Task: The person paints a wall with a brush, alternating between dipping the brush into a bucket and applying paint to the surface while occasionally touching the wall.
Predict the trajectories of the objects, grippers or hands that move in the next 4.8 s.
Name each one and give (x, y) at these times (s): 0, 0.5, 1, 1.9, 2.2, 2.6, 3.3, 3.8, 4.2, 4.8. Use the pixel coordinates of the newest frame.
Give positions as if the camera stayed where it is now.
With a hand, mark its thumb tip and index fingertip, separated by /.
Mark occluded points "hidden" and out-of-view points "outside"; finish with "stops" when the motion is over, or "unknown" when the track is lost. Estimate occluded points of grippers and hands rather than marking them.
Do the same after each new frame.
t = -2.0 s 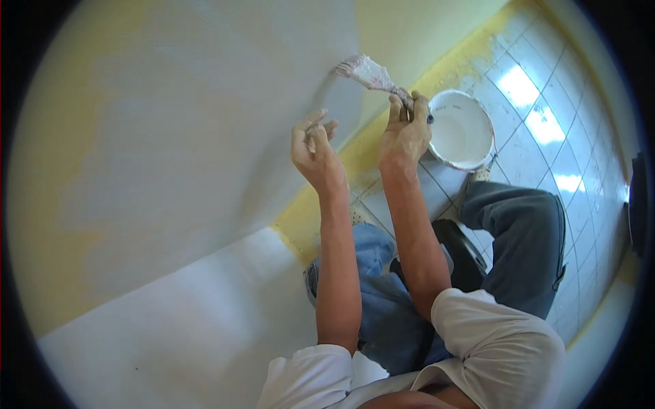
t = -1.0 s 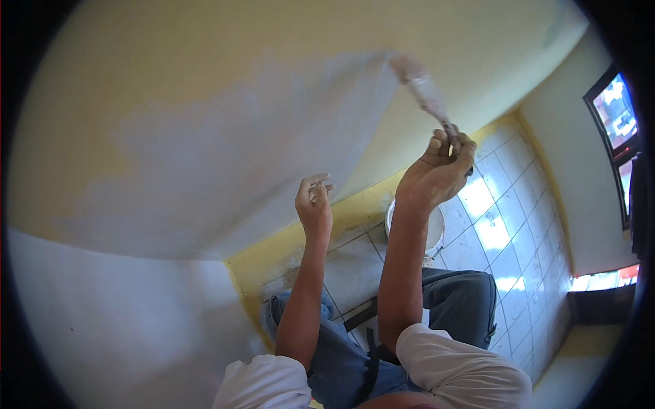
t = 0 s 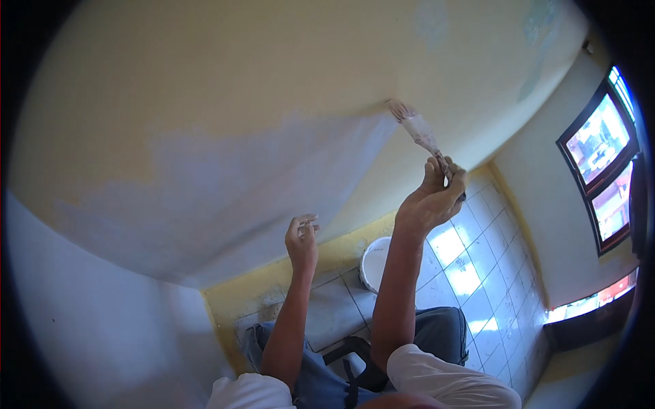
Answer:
paint-covered paintbrush: (426, 140) (415, 167) (378, 186) (377, 192) (397, 234) (414, 245) (392, 252) (398, 249) (398, 252) (409, 255)
left hand: (308, 225)/(313, 218) (308, 224)/(313, 219) (307, 224)/(313, 218) (309, 224)/(315, 217) (318, 239)/(324, 232) (415, 289)/(419, 285) (400, 337)/(402, 324) (398, 343)/(400, 330) (402, 339)/(403, 326) (370, 355)/(374, 344)
right hand: (464, 171)/(450, 164) (443, 202)/(433, 195) (405, 210)/(397, 204) (401, 212)/(391, 207) (415, 230)/(405, 232) (437, 252)/(429, 248) (425, 249)/(407, 247) (432, 247)/(412, 244) (432, 249)/(413, 246) (447, 258)/(426, 251)

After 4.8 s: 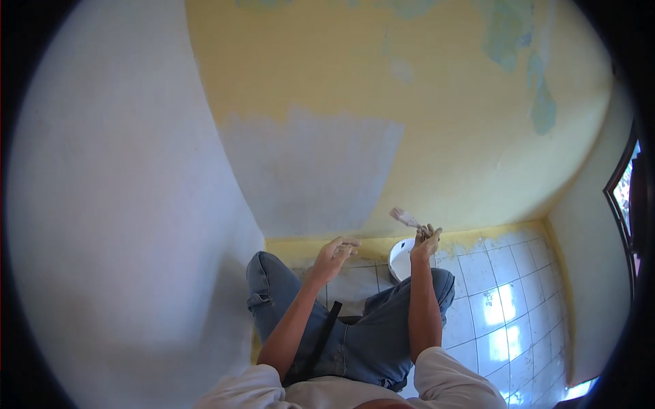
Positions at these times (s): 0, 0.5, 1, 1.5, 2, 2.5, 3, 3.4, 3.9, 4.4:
paint-covered paintbrush: (411, 222) (411, 222) (411, 223) (415, 223) (413, 219) (412, 219) (415, 220) (420, 223) (408, 239) (395, 262)
left hand: (351, 247)/(357, 244) (355, 249)/(362, 248) (379, 246)/(386, 252) (393, 248)/(399, 250) (371, 226)/(378, 226) (380, 229)/(386, 228) (379, 230)/(384, 231) (380, 218)/(383, 219) (388, 231)/(391, 231) (374, 232)/(376, 231)
right hand: (442, 229)/(428, 224) (442, 233)/(428, 227) (440, 239)/(426, 230) (445, 240)/(430, 231) (438, 238)/(426, 229) (439, 237)/(426, 228) (440, 235)/(429, 228) (437, 235)/(432, 232) (417, 234)/(415, 238) (397, 259)/(398, 260)

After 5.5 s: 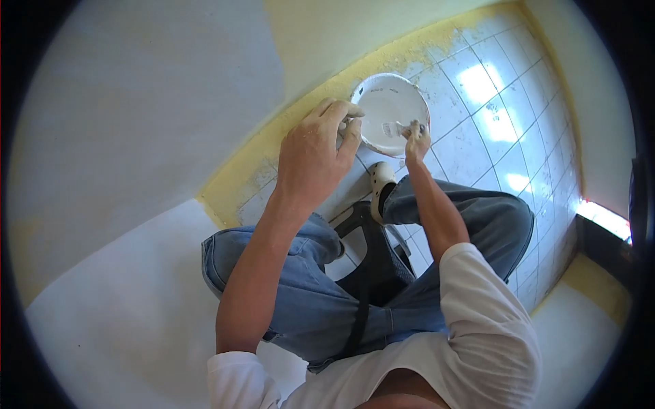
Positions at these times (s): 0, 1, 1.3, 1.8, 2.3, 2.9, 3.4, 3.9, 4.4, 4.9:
paint-covered paintbrush: (401, 129) (406, 132) (418, 100) outside outside outside outside outside outside (307, 25)
left hand: (356, 124)/(354, 117) (358, 119)/(358, 112) (336, 92)/(338, 82) (271, 86)/(278, 73) (217, 104)/(227, 89) (215, 83)/(230, 68) (223, 76)/(237, 64) (222, 70)/(234, 58) (232, 69)/(245, 59) (231, 72)/(244, 61)
right hand: (417, 121)/(412, 123) (415, 111)/(416, 122) (451, 110)/(437, 109) (436, 14)/(428, 9) outside outside outside outside outside (334, 36)/(340, 42)

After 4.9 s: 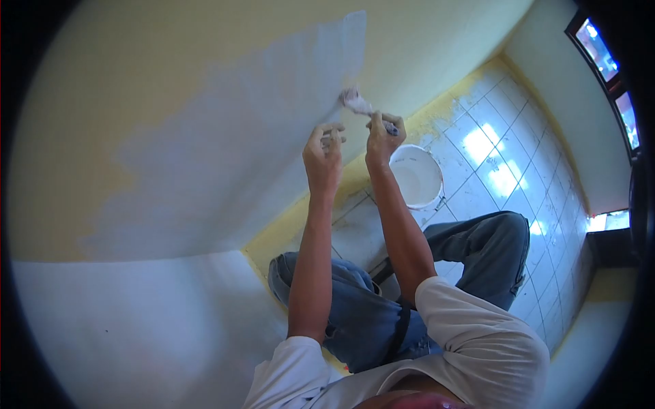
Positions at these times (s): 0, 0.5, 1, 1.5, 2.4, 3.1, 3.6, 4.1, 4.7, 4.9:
paint-covered paintbrush: (365, 109) (384, 67) (379, 95) (363, 111) (371, 130) (366, 82) (372, 67) (377, 109) (460, 158) (465, 163)
left hand: (335, 132)/(340, 127) (332, 130)/(336, 126) (331, 133)/(336, 127) (333, 134)/(337, 130) (335, 128)/(341, 124) (345, 128)/(348, 123) (349, 133)/(352, 127) (357, 133)/(360, 128) (382, 169)/(384, 162) (410, 180)/(412, 172)
right hand: (381, 117)/(384, 121) (401, 77)/(405, 81) (389, 108)/(395, 113) (370, 117)/(377, 120) (381, 132)/(384, 135) (375, 78)/(378, 81) (385, 71)/(391, 77) (382, 109)/(389, 117) (473, 144)/(466, 144) (485, 152)/(474, 150)

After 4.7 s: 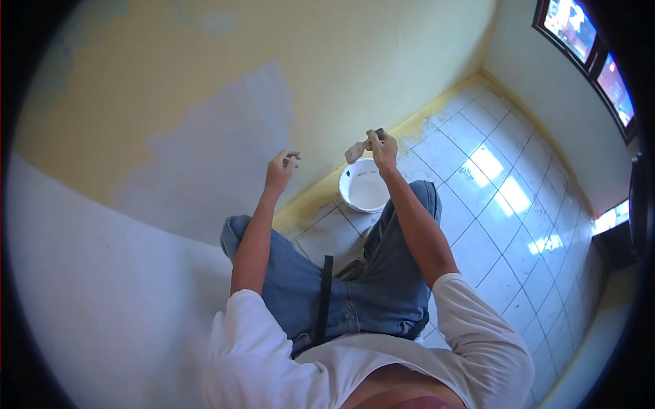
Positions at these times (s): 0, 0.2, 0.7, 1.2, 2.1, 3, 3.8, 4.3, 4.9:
paint-covered paintbrush: (363, 146) (362, 147) (357, 155) (367, 174) (372, 191) (392, 190) (303, 123) (306, 143) (298, 118)
left hand: (294, 158)/(298, 154) (305, 160)/(310, 155) (308, 153)/(311, 147) (325, 133)/(329, 133) (327, 150)/(327, 149) (314, 148)/(316, 147) (271, 147)/(274, 144) (272, 144)/(275, 143) (273, 142)/(277, 139)
right hand: (371, 133)/(369, 135) (376, 134)/(371, 136) (359, 146)/(362, 146) (369, 167)/(372, 170) (374, 187)/(378, 188) (412, 199)/(402, 195) (318, 130)/(316, 131) (314, 146)/(315, 147) (308, 125)/(310, 126)

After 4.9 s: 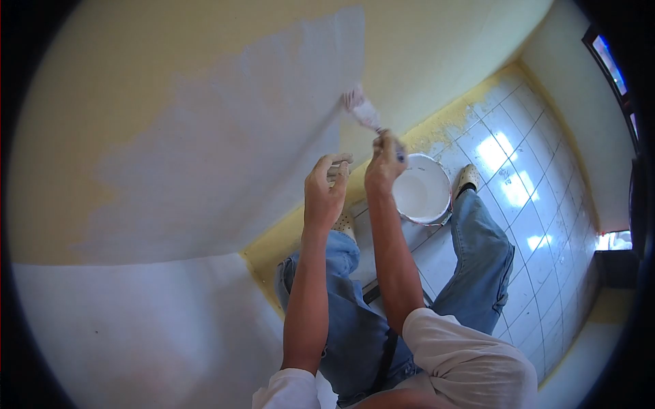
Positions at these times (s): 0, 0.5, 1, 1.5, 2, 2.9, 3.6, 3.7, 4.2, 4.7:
paint-covered paintbrush: (369, 118) (361, 146) (379, 104) (368, 160) (378, 146) (392, 93) (376, 109) (380, 117) (379, 138) (379, 64)
left hand: (345, 165)/(348, 159) (346, 162)/(349, 156) (349, 162)/(353, 155) (352, 160)/(355, 155) (350, 163)/(353, 155) (355, 158)/(359, 151) (346, 155)/(352, 146) (342, 155)/(346, 145) (327, 155)/(332, 146) (326, 154)/(330, 145)
right hand: (387, 132)/(388, 134) (372, 147)/(375, 152) (400, 114)/(400, 119) (384, 165)/(377, 163) (399, 157)/(387, 154) (421, 108)/(407, 98) (401, 121)/(389, 117) (405, 130)/(394, 125) (399, 151)/(390, 147) (422, 96)/(402, 83)

